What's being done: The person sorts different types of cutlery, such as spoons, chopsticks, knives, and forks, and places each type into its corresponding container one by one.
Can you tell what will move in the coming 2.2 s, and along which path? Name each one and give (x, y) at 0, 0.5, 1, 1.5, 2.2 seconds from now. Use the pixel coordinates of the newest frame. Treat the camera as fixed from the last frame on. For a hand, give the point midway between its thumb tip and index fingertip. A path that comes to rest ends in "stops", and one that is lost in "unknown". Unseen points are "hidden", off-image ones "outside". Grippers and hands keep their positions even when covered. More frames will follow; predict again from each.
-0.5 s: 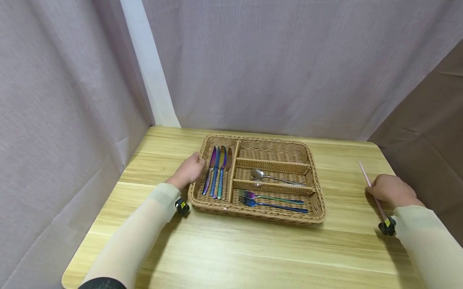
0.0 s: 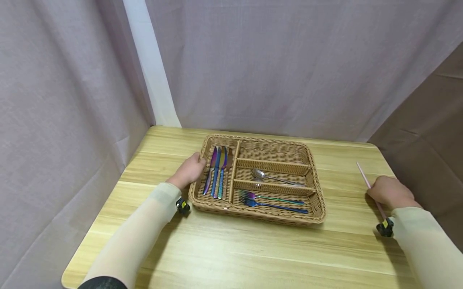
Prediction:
pink chopstick: hidden (369, 188) (360, 177) (342, 157) (304, 137)

